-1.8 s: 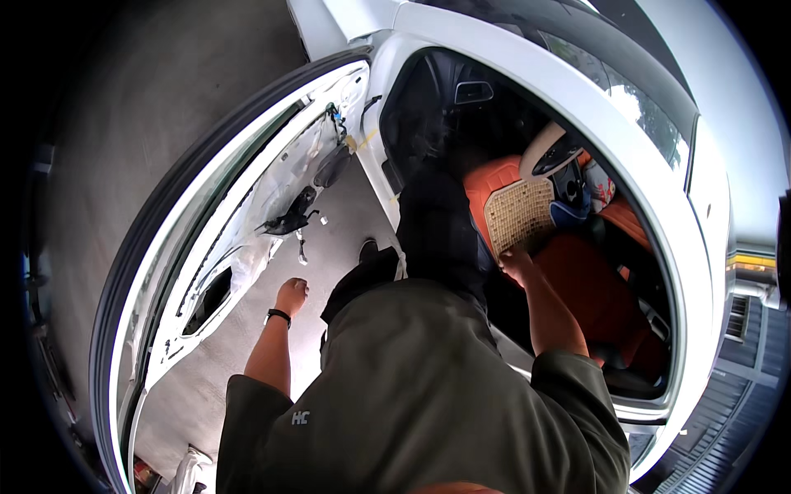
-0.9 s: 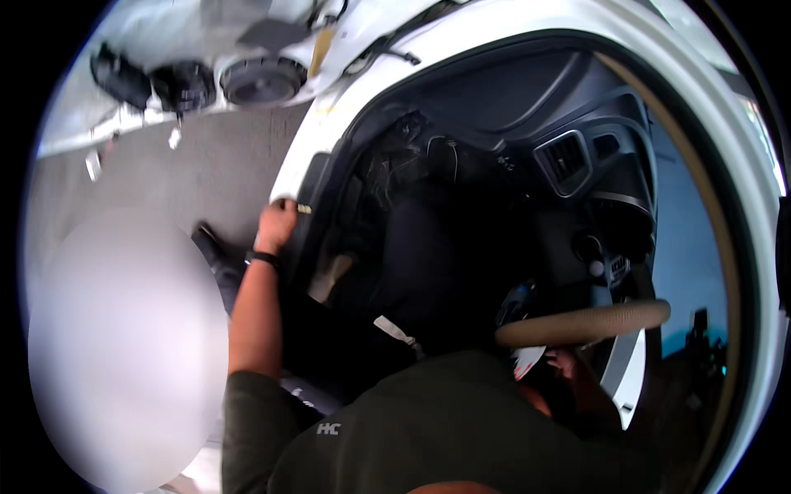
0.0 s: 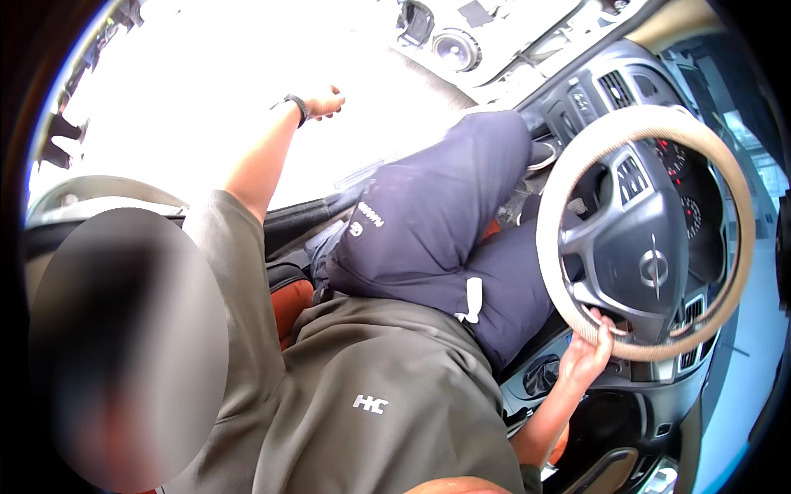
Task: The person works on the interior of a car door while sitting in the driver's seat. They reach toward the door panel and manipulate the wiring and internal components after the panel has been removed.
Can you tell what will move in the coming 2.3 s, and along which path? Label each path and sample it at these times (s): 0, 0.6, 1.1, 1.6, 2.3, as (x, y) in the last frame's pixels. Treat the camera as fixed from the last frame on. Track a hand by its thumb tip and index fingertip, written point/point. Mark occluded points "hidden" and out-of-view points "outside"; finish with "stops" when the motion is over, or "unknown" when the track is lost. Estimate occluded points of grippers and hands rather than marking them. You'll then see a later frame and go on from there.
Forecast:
white car door with trim panel removed: (470, 25) (438, 6) (423, 13) (380, 75) (346, 97)
steering wheel with beige cover: (645, 237) (647, 257) (660, 227) (660, 301) (663, 281)
left hand: (344, 98)/(341, 102) outside outside outside/(305, 3) (324, 125)/(327, 119)
right hand: (608, 329)/(604, 316) (576, 321)/(588, 324) (573, 301)/(583, 308) (595, 392)/(611, 388) (609, 345)/(604, 331)

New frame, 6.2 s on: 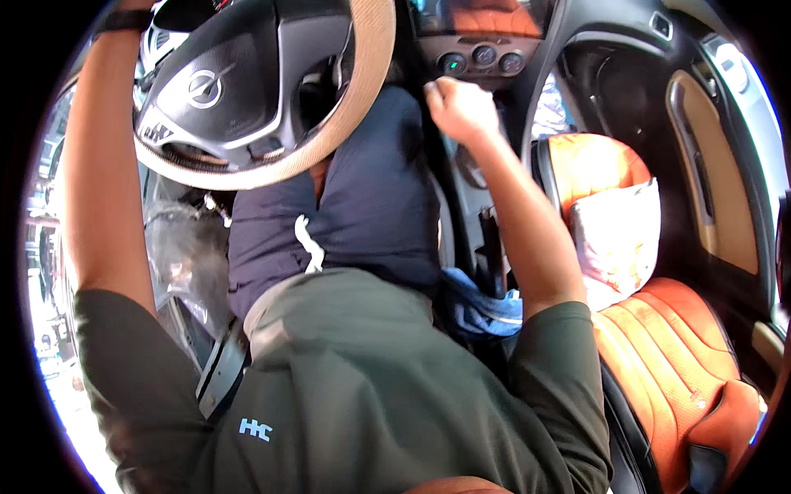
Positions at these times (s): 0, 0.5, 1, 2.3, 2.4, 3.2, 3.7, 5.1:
steering wheel with beige cover: hidden (244, 69) (243, 58) (246, 56) (252, 53) (249, 55) (250, 46) (256, 52)
black handbrake lever: (489, 241) (489, 241) (478, 221) (471, 201) (472, 201) (470, 198) stops
black and chrome gear shifter: (467, 133) (482, 118) stops
right hand: (430, 84)/(441, 96) (483, 162)/(495, 174) (477, 190)/(468, 215) (458, 198)/(472, 189) (459, 196)/(473, 188) (456, 200)/(466, 189) (460, 198)/(470, 188) (459, 192)/(470, 183)

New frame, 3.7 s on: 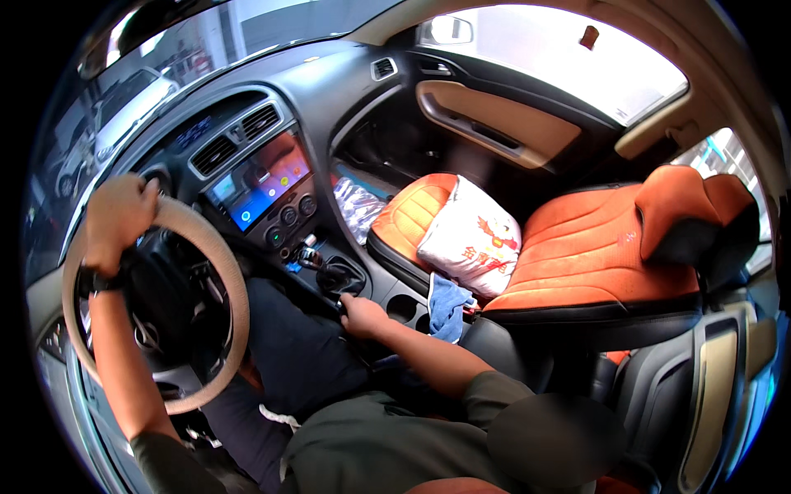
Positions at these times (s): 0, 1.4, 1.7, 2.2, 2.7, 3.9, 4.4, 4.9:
left hand: (151, 180)/(138, 194) (70, 296)/(58, 270) (108, 191)/(105, 188) (142, 179)/(132, 193) (150, 177)/(138, 189) (99, 202)/(99, 204) (85, 262)/(79, 246) (182, 374)/(188, 367)
right hand: (345, 317)/(346, 305) (340, 313)/(343, 301) (341, 314)/(342, 302) (340, 314)/(340, 301) (342, 313)/(343, 301) (346, 307)/(346, 288) (346, 311)/(346, 291) (340, 313)/(341, 300)

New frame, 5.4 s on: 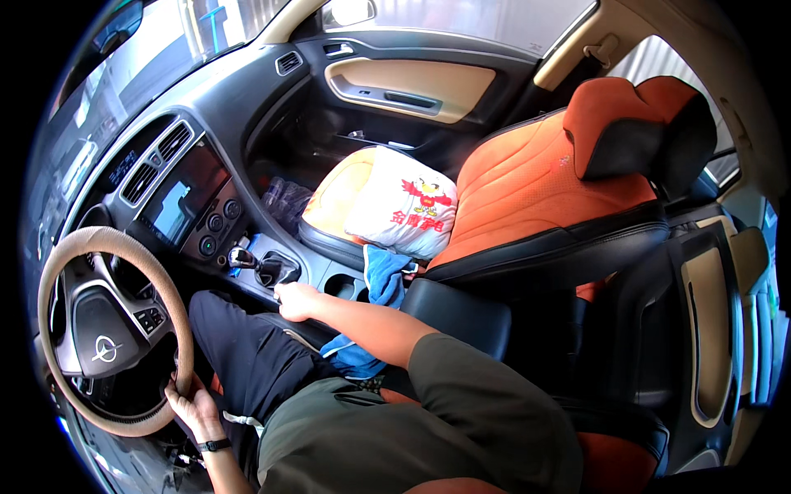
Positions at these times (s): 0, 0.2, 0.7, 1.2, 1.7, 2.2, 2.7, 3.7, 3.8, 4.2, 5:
black handbrake lever: (284, 299) (285, 298) (278, 294) (279, 295) (283, 301) (289, 299) (282, 297) (300, 289) (300, 290) (291, 294) (286, 300)
left hand: (169, 377)/(171, 371) (167, 376)/(169, 368) (178, 369)/(175, 370) (184, 371)/(181, 378) (158, 394)/(160, 386) unknown
right hand: (283, 308)/(280, 297) (283, 306)/(280, 295) (280, 307)/(276, 299) (278, 306)/(276, 300) (285, 306)/(279, 299) (290, 303)/(284, 294) (284, 306)/(278, 298) (292, 297)/(288, 284) (293, 298)/(291, 285) (286, 300)/(283, 287) (288, 304)/(285, 296)

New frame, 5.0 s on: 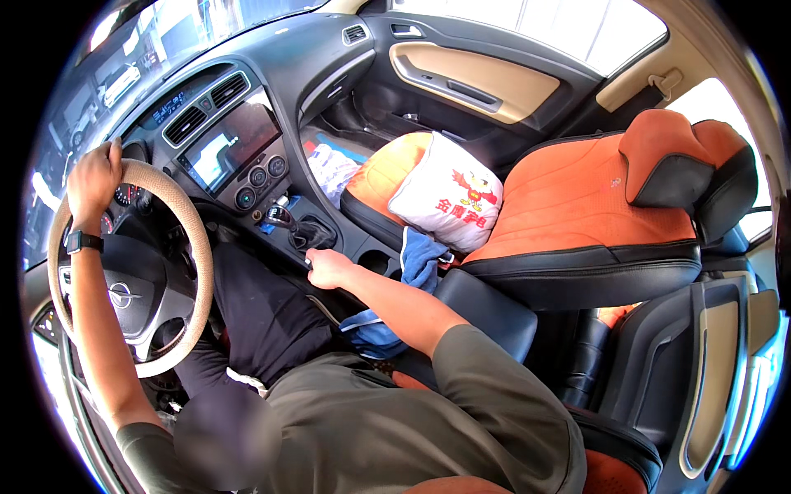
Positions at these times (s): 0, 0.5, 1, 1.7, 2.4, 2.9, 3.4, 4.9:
steering wheel with beige cover: (130, 272) (131, 270) (129, 277) (137, 249) (136, 251) (126, 276) (136, 259) (125, 273)
black handbrake lever: (314, 267) (315, 267) (312, 270) (333, 253) (335, 241) (334, 239) (335, 254) (309, 261)
left hand: (118, 139)/(109, 151) (117, 140)/(109, 153) (139, 156)/(132, 166) (224, 171)/(210, 180) (243, 319)/(243, 292) (110, 301)/(82, 271) (179, 156)/(166, 157) (245, 289)/(236, 248)
right hand: (316, 271)/(313, 262) (315, 272)/(313, 262) (315, 274)/(313, 260) (325, 260)/(324, 246) (330, 251)/(324, 236) (329, 250)/(322, 233) (322, 263)/(322, 242) (313, 273)/(310, 256)

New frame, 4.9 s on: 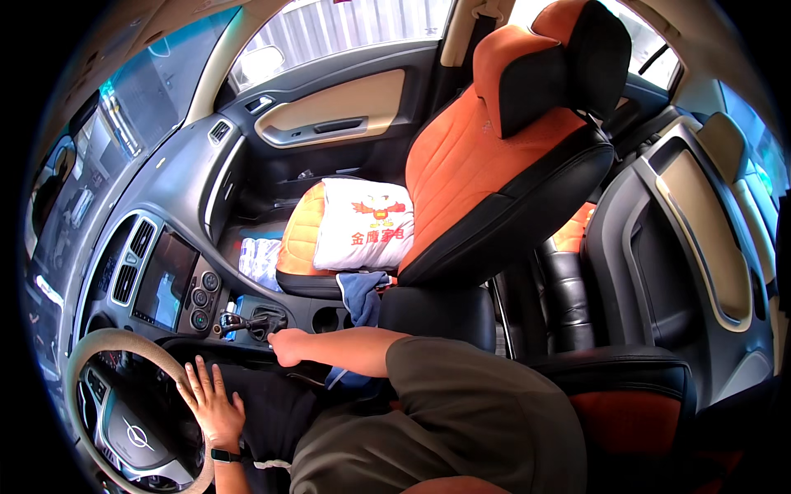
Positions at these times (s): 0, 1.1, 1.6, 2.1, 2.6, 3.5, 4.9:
steering wheel with beige cover: (140, 422) (143, 409) (143, 401) (141, 400) (139, 416) stops
black handbrake lever: (277, 346) (290, 339) (289, 334) (293, 320) (290, 334) (292, 319) (302, 341)
black and chrome gear shifter: (232, 322) (232, 322) (232, 322) (232, 322) (232, 322) (232, 322) (243, 302)
left hand: (234, 394)/(210, 365) (238, 373)/(223, 371) (239, 368)/(228, 366) (244, 398)/(232, 389) (220, 448)/(205, 443) (211, 440)/(207, 447) (167, 327)/(157, 333)
right hand: (285, 353)/(276, 341) (287, 344)/(279, 325) (288, 342)/(281, 326) (292, 324)/(281, 312) (289, 341)/(280, 324) (295, 328)/(286, 314) (247, 304)/(239, 300)

